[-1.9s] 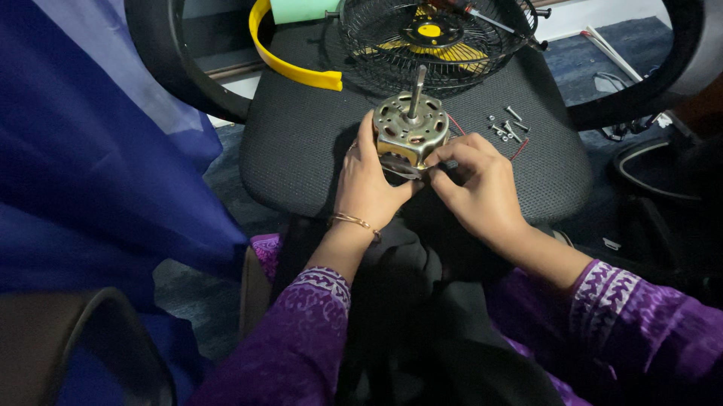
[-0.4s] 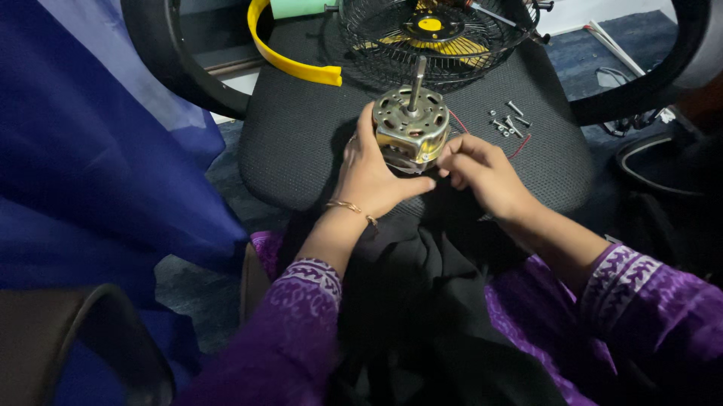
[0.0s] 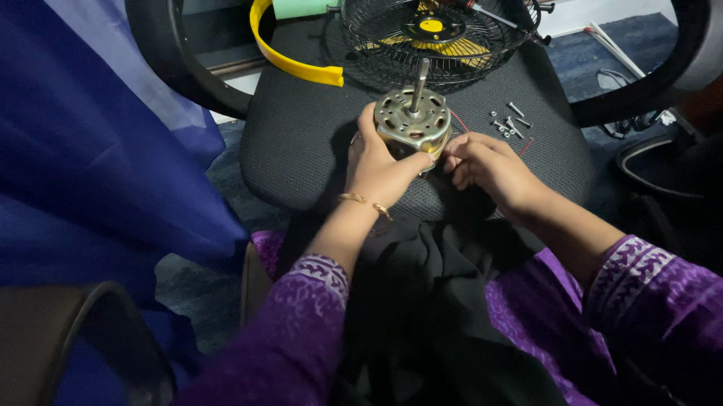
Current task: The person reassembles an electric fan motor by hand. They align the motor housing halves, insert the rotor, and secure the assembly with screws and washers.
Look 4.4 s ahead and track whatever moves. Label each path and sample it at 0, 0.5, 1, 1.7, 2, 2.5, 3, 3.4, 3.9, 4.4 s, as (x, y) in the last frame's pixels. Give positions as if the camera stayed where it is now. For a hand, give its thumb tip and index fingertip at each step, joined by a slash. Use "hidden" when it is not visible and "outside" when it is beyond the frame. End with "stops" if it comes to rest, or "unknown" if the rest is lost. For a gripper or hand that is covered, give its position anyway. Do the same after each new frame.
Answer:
metal fan motor with shaft and wires: (411, 127) (410, 125) (408, 130) (409, 130) (408, 130) (406, 124) (408, 121) (409, 120) (409, 115) (405, 111)
long silver screw: (514, 127) (514, 127) (514, 127) (514, 127) (514, 127) (514, 127) (514, 127) (514, 127) (534, 119) (496, 117)
left hand: (428, 159)/(373, 102) (413, 160)/(353, 109) (400, 161)/(368, 98) (395, 160)/(372, 109) (384, 155)/(372, 101) (372, 139)/(355, 110) (374, 134)/(370, 117) (376, 133)/(366, 119) (425, 152)/(376, 120) (427, 156)/(366, 116)
right hand: (462, 149)/(449, 153) (460, 152)/(446, 124) (460, 142)/(451, 146) (455, 151)/(444, 146) (454, 155)/(442, 155) (454, 157)/(445, 154) (511, 121)/(514, 120) (522, 138)/(536, 120) (534, 126)/(535, 116) (496, 125)/(490, 114)

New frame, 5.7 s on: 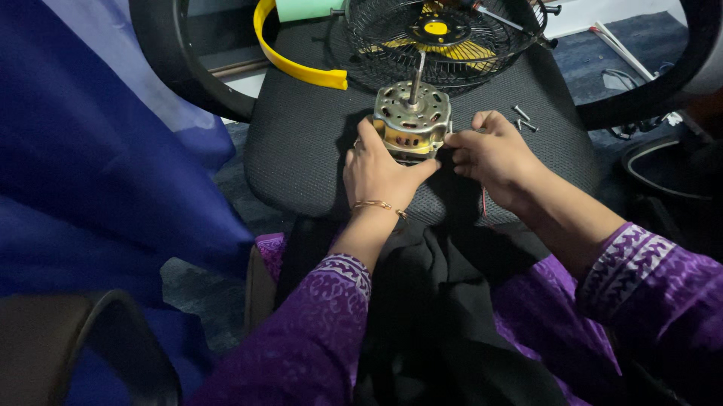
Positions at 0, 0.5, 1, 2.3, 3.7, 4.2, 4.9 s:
long silver screw: (448, 131) (449, 129) (444, 137) (436, 145) (443, 145) hidden hidden
left hand: (434, 166)/(371, 122) (433, 165)/(376, 126) (433, 165)/(378, 127) (429, 171)/(376, 136) (431, 150)/(370, 118) (423, 146)/(360, 102) (414, 141)/(364, 109)
right hand: (450, 137)/(472, 126) (451, 140)/(458, 124) (450, 143)/(447, 144) (444, 146)/(444, 157) (452, 144)/(444, 153) (471, 139)/(466, 134) (451, 149)/(442, 119)

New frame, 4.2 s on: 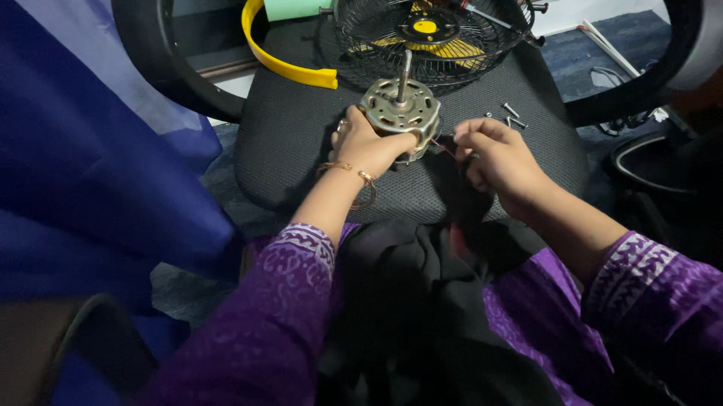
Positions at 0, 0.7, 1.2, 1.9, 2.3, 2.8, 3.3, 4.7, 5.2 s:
long silver screw: (511, 111) (511, 111) (511, 111) (511, 111) (511, 111) (511, 111) (509, 109) (436, 129) (428, 137)
left hand: (415, 148)/(351, 104) (405, 142)/(355, 111) (387, 142)/(356, 102) (432, 155)/(356, 94) (435, 150)/(362, 99) (432, 153)/(362, 100) (429, 155)/(359, 100) (426, 165)/(357, 99) (420, 162)/(356, 100)
right hand: (462, 140)/(457, 134) (442, 150)/(433, 120) (445, 147)/(439, 107) (438, 165)/(436, 137) (498, 134)/(505, 117) (518, 117)/(530, 105) (520, 117)/(524, 116) (441, 133)/(442, 128) (433, 141)/(435, 136)

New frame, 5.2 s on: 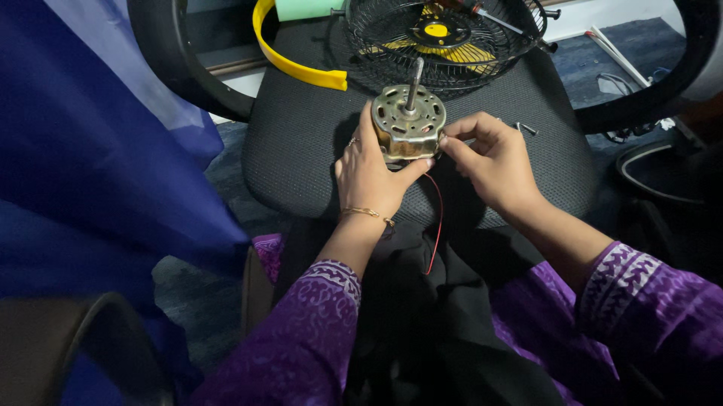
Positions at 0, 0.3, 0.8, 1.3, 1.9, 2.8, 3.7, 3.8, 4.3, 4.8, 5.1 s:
left hand: (430, 164)/(367, 101) (429, 166)/(366, 102) (430, 165)/(366, 102) (432, 166)/(366, 106) (431, 167)/(363, 106) (431, 167)/(367, 104) (440, 161)/(379, 111) stops
right hand: (444, 143)/(446, 137) (441, 151)/(442, 144) (445, 144)/(442, 147) (460, 136)/(451, 153) (446, 147)/(446, 157) (445, 144)/(447, 160) (447, 148)/(448, 164) (447, 147)/(448, 164) (447, 148)/(445, 164) stops

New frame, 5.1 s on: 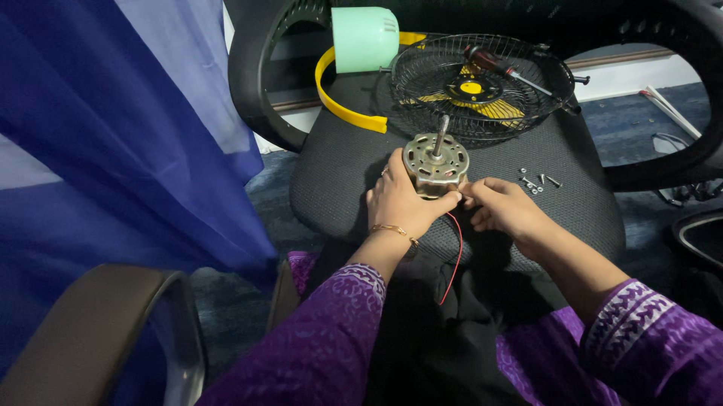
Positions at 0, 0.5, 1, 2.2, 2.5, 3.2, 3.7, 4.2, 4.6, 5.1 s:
metal fan motor with shaft and wires: (435, 165) (436, 162) (436, 158) (433, 155) (432, 156) (431, 155) (432, 156) (441, 156) (447, 152) (459, 161)
left hand: (457, 199)/(404, 149) (463, 198)/(401, 147) (448, 198)/(402, 131) (457, 193)/(396, 132) (437, 199)/(402, 129) (444, 190)/(398, 133) (448, 201)/(395, 131) (446, 199)/(421, 111) (459, 178)/(422, 128) (470, 158)/(431, 153)
right hand: (470, 186)/(464, 198) (468, 186)/(469, 200) (482, 188)/(469, 194) (475, 194)/(467, 194) (473, 194)/(467, 194) (471, 195)/(465, 196) (473, 195)/(467, 195) (475, 195)/(467, 195) (480, 191)/(476, 189) (497, 171)/(486, 171)

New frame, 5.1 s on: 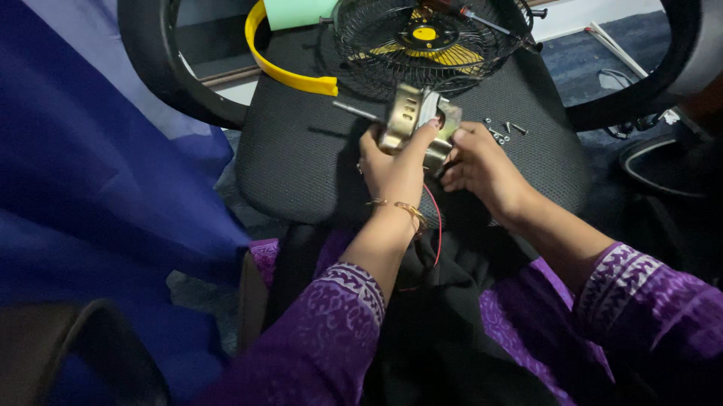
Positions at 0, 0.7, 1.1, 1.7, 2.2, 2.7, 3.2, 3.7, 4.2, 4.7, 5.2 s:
metal fan motor with shaft and wires: (420, 126) (411, 126) (409, 131) (408, 128) (412, 135) (414, 130) (415, 126) (411, 126) (411, 131) (410, 140) (413, 143)
small silver nut: hidden hidden hidden hidden hidden hidden hidden (509, 136) (505, 134) (505, 120) (446, 117)
left hand: (432, 123)/(390, 120) (435, 177)/(415, 154) (401, 118)/(373, 105) (434, 136)/(391, 99) (388, 140)/(398, 100) (421, 160)/(401, 103) (449, 146)/(398, 93) (447, 141)/(393, 104) (445, 151)/(392, 107) (442, 166)/(390, 114) (441, 161)/(393, 120)
right hand: (462, 134)/(451, 134) (453, 128)/(437, 133) (450, 129)/(436, 134) (445, 136)/(437, 137) (449, 140)/(439, 138) (449, 139)/(439, 139) (470, 138)/(459, 137) (514, 139)/(514, 128) (509, 140)/(510, 135) (508, 119)/(506, 122) (448, 120)/(448, 110)

